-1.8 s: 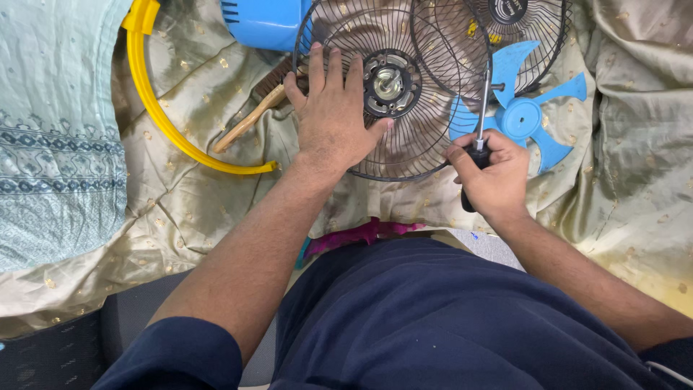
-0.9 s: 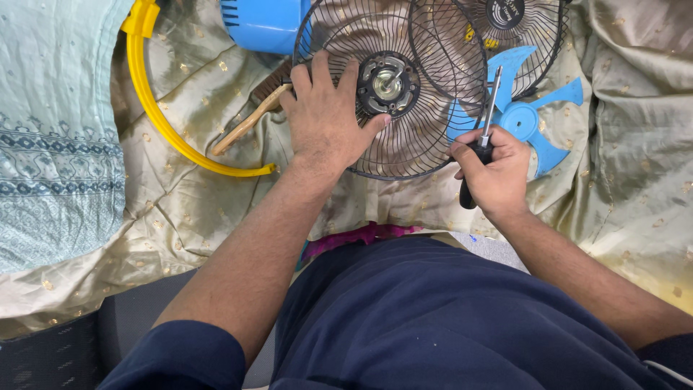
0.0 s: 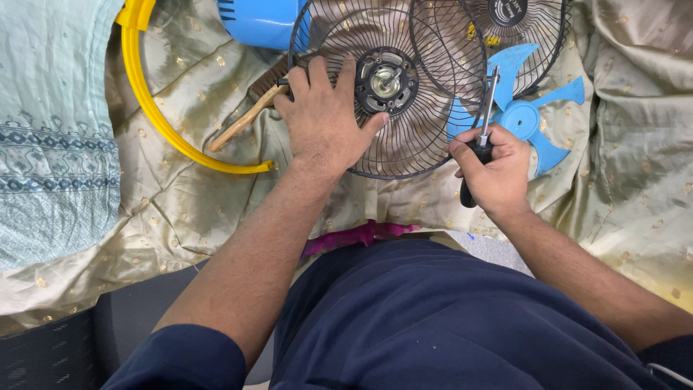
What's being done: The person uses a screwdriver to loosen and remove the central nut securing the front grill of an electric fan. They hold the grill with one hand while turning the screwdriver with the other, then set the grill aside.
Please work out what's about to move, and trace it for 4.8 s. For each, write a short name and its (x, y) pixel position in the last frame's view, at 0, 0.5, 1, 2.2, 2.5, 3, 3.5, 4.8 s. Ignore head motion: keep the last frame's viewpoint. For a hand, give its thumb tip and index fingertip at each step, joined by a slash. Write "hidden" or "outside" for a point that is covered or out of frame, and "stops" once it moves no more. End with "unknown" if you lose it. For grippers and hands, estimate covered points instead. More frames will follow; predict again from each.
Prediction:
black-handled screwdriver: (483, 136) (481, 140) (480, 143) (484, 134) (491, 128) (507, 115) (517, 115) (528, 113)
left hand: (383, 123)/(344, 62) (382, 122)/(355, 58) (381, 124)/(352, 62) (331, 103)/(316, 48) (311, 88)/(282, 63) (303, 80)/(278, 55) (315, 96)/(293, 74) (330, 122)/(305, 105)
right hand: (455, 145)/(458, 144) (454, 146)/(456, 146) (452, 148)/(453, 149) (455, 137)/(455, 137) (463, 129)/(462, 131) (476, 113)/(481, 113) (488, 111)/(489, 110) (498, 109)/(501, 107)

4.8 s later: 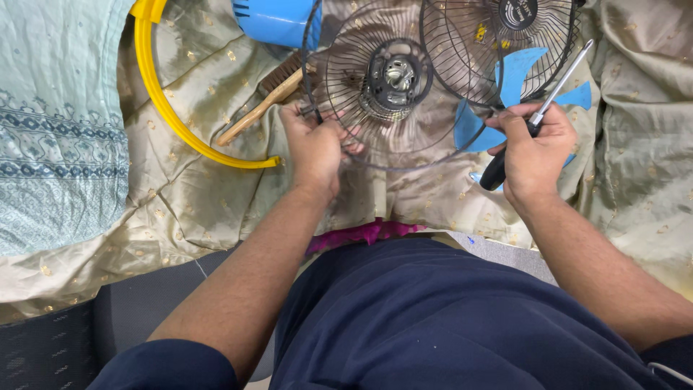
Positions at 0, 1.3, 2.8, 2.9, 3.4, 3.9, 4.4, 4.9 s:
black wire fan grill with open ring hub: (400, 74) (395, 76) (395, 78) (394, 78) (393, 79) (393, 80) (397, 83) (412, 52)
black-handled screwdriver: (537, 117) (516, 122) (505, 135) (505, 135) (505, 135) (508, 133) (520, 132) (531, 129)
left hand: (338, 122)/(314, 104) (319, 106)/(319, 67) (311, 90)/(315, 61) (311, 92)/(315, 63) (310, 91)/(315, 64) (321, 86)/(315, 72) (323, 90)/(317, 79) (316, 69)/(315, 56)
right hand: (506, 112)/(510, 111) (490, 120)/(492, 115) (478, 130)/(482, 129) (479, 131)/(482, 129) (478, 131)/(480, 129) (480, 129)/(483, 126) (491, 128)/(496, 121) (519, 114)/(516, 110)

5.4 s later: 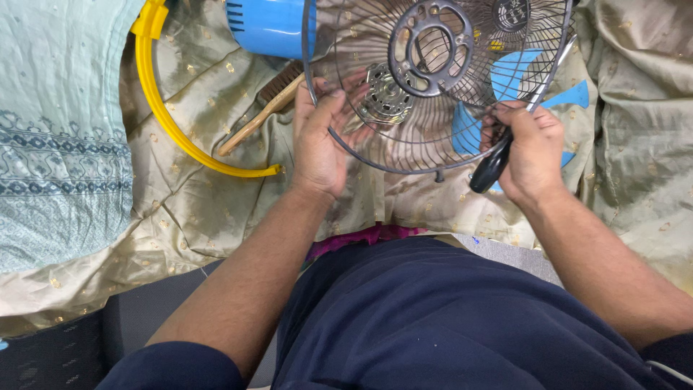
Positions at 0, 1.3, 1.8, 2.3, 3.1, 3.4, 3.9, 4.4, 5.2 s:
black wire fan grill with open ring hub: (430, 48) (393, 84) (392, 86) (394, 87) (410, 76) (416, 59) (403, 96) (410, 97) (505, 53)
black-handled screwdriver: (522, 119) (493, 113) (490, 113) (490, 110) (506, 116) (522, 93) (517, 60) (523, 63) (561, 115)
left hand: (339, 92)/(330, 82) (351, 70)/(306, 23) (347, 78)/(303, 25) (381, 112)/(363, 66) (388, 116)/(375, 64) (382, 108)/(371, 60) (326, 64)/(297, 38) (317, 79)/(324, 75) (413, 113)/(383, 47)
right hand: (504, 109)/(498, 109) (465, 105)/(468, 108) (462, 104)/(467, 107) (463, 101)/(469, 106) (488, 96)/(486, 105) (507, 65)/(506, 84) (491, 37)/(490, 54) (498, 53)/(500, 59) (565, 84)/(549, 96)

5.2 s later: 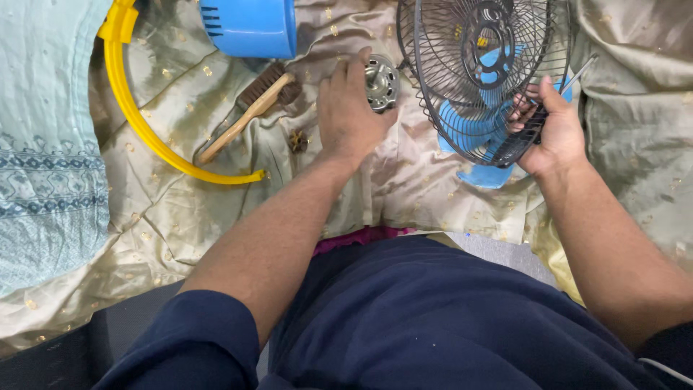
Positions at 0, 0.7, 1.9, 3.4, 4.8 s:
black wire fan grill with open ring hub: (487, 49) (493, 36) (384, 44) (388, 32) (379, 34)
black-handled screwdriver: (544, 109) (531, 114) (513, 82) (493, 106) (490, 107)
round metal fan motor: (375, 83) (341, 37) (384, 41) (381, 35) (377, 35)
left hand: (397, 111)/(364, 45) (281, 23)/(360, 18) (326, 22)/(392, 15) (323, 38)/(375, 21) (321, 45)/(376, 30)
right hand: (547, 78)/(532, 91) (539, 77)/(522, 90) (502, 47)/(489, 66) (486, 69)/(475, 81) (481, 69)/(472, 78)

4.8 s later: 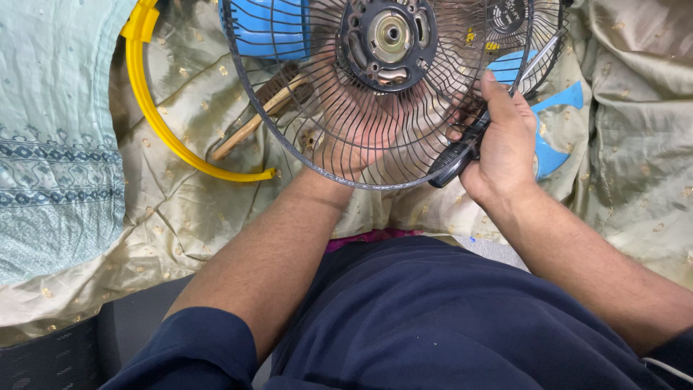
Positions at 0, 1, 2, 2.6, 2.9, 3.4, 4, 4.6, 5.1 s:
black wire fan grill with open ring hub: (390, 39) (393, 38) (425, 58) (397, 85) (391, 93) (386, 92) (387, 92) (386, 90) (382, 88)
black-handled screwdriver: (499, 113) (500, 112) (515, 125) (479, 136) (476, 134) (473, 120) (467, 132) (467, 131) (469, 120)
round metal fan motor: (388, 40) (390, 42) (404, 87) (395, 90) (384, 97) stops
left hand: (332, 49)/(387, 35) (331, 52)/(384, 39) (414, 124)/(390, 68) (330, 83)/(340, 65) (280, 54)/(278, 39) (382, 128)/(372, 69) (380, 126)/(374, 71) (380, 132)/(377, 65) (385, 127)/(359, 46)
right hand: (492, 75)/(482, 84) (495, 74)/(481, 85) (515, 93)/(504, 106) (470, 113)/(464, 121) (466, 111)/(462, 119) (464, 100)/(458, 107) (450, 111)/(449, 118) (444, 115)/(447, 122) (444, 105)/(447, 109)

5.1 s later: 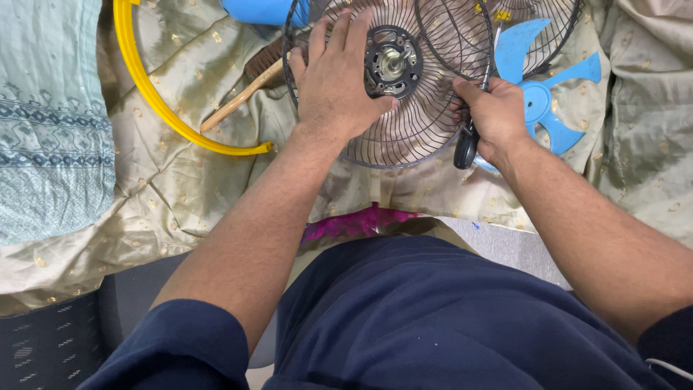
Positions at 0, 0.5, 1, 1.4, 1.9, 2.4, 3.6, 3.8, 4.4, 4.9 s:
black wire fan grill with open ring hub: (389, 63) (388, 67) (391, 71) (396, 73) (403, 68) (401, 70) (394, 74) (396, 77) (398, 71) (401, 61)
black-handled screwdriver: (481, 99) (480, 99) (496, 80) (510, 83) (534, 63) (534, 63) (523, 75) (524, 84) (524, 89) (525, 83)
left hand: (391, 106)/(365, 15) (372, 79)/(353, 0) (298, 28)/(293, 1) (298, 54)/(289, 26) (311, 56)/(300, 26) (306, 64)/(295, 37) (300, 61)/(289, 32) (304, 61)/(293, 31) (306, 42)/(301, 16) (310, 29)/outside
right hand: (455, 82)/(458, 87) (455, 83)/(460, 90) (475, 54)/(476, 71) (488, 65)/(491, 74) (497, 54)/(507, 64) (498, 50)/(507, 62) (492, 61)/(495, 72) (494, 73)/(497, 81) (495, 74)/(501, 86) (496, 68)/(501, 81)

